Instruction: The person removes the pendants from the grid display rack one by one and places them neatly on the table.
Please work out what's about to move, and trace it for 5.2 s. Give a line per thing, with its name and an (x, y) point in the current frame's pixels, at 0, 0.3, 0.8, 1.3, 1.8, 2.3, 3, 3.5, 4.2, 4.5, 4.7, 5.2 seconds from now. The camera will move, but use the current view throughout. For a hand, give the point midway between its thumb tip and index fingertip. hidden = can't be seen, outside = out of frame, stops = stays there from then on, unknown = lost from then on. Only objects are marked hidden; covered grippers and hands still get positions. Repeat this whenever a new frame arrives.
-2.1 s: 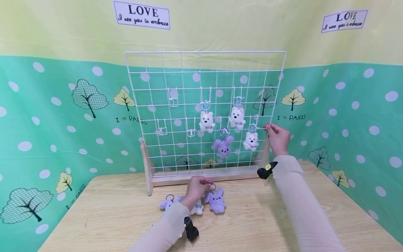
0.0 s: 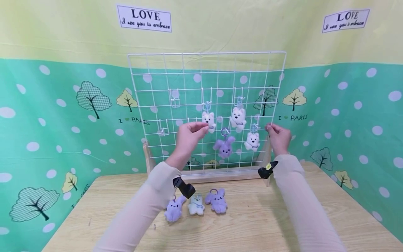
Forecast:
white plush dog pendant: (209, 121) (209, 121) (209, 121) (210, 122) (210, 121) (211, 123) (212, 124) (217, 128) (227, 149) (228, 161) (232, 170) (235, 195)
left hand: (205, 126) (204, 115) (204, 106) (204, 105) (204, 105) (204, 106) (205, 108) (210, 112) (220, 134) (224, 146) (226, 155) (230, 182)

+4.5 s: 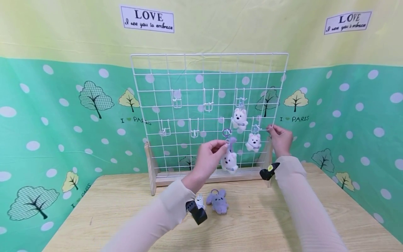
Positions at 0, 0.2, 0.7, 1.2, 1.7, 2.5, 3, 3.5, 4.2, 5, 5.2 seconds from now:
white plush dog pendant: (230, 162) (233, 170) (236, 195) (239, 213) (239, 207) (238, 205) (236, 203) stops
left hand: (226, 146) (227, 156) (231, 183) (235, 200) (234, 198) (233, 191) (231, 189) (229, 188) (223, 177) (220, 134) (221, 133)

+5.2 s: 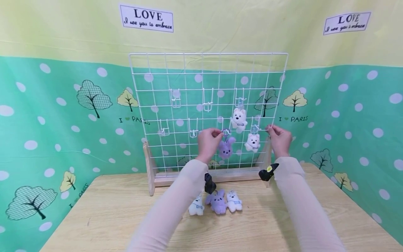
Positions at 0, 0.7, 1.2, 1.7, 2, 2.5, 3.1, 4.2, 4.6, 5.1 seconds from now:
purple plush bunny pendant: (226, 148) (226, 148) (224, 147) (224, 150) (226, 151) (230, 152) (232, 162) (240, 215) (246, 241) (244, 235)
left hand: (220, 133) (219, 133) (218, 133) (219, 134) (220, 135) (224, 135) (226, 146) (237, 200) (242, 224) (241, 214)

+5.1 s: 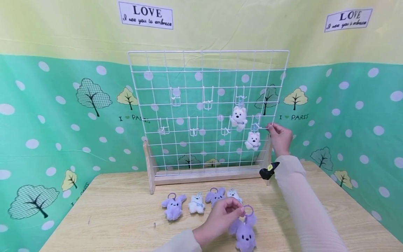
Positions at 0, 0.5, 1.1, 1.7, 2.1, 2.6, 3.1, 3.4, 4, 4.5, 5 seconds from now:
purple plush bunny pendant: (244, 234) (243, 226) stops
left hand: (242, 213) (238, 205) (236, 207) (236, 204) (233, 181) (232, 145) (233, 118) (236, 106) (237, 100) (239, 99) (241, 98)

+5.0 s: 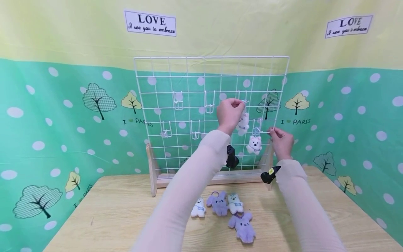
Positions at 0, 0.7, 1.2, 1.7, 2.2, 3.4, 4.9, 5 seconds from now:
white plush dog pendant: (243, 122) (246, 123) (238, 135) (221, 156) (214, 183) (210, 236) (212, 228) (212, 228)
left hand: (242, 102) (245, 102) (236, 114) (219, 137) (211, 168) (212, 225) (207, 206) (209, 200)

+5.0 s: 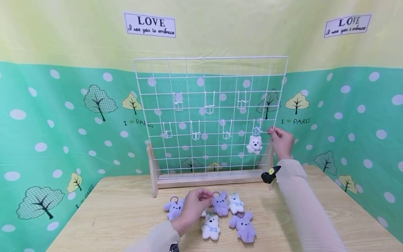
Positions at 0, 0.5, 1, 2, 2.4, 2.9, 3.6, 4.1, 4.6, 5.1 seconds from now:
white plush dog pendant: (254, 144) (254, 144) (254, 144) (257, 144) (259, 144) (261, 144) (260, 144) (259, 146) (260, 147) (251, 155)
left hand: (210, 200) (227, 163) (249, 146) (253, 132) (254, 132) (256, 131) (256, 130) (257, 132) (257, 133) (250, 140)

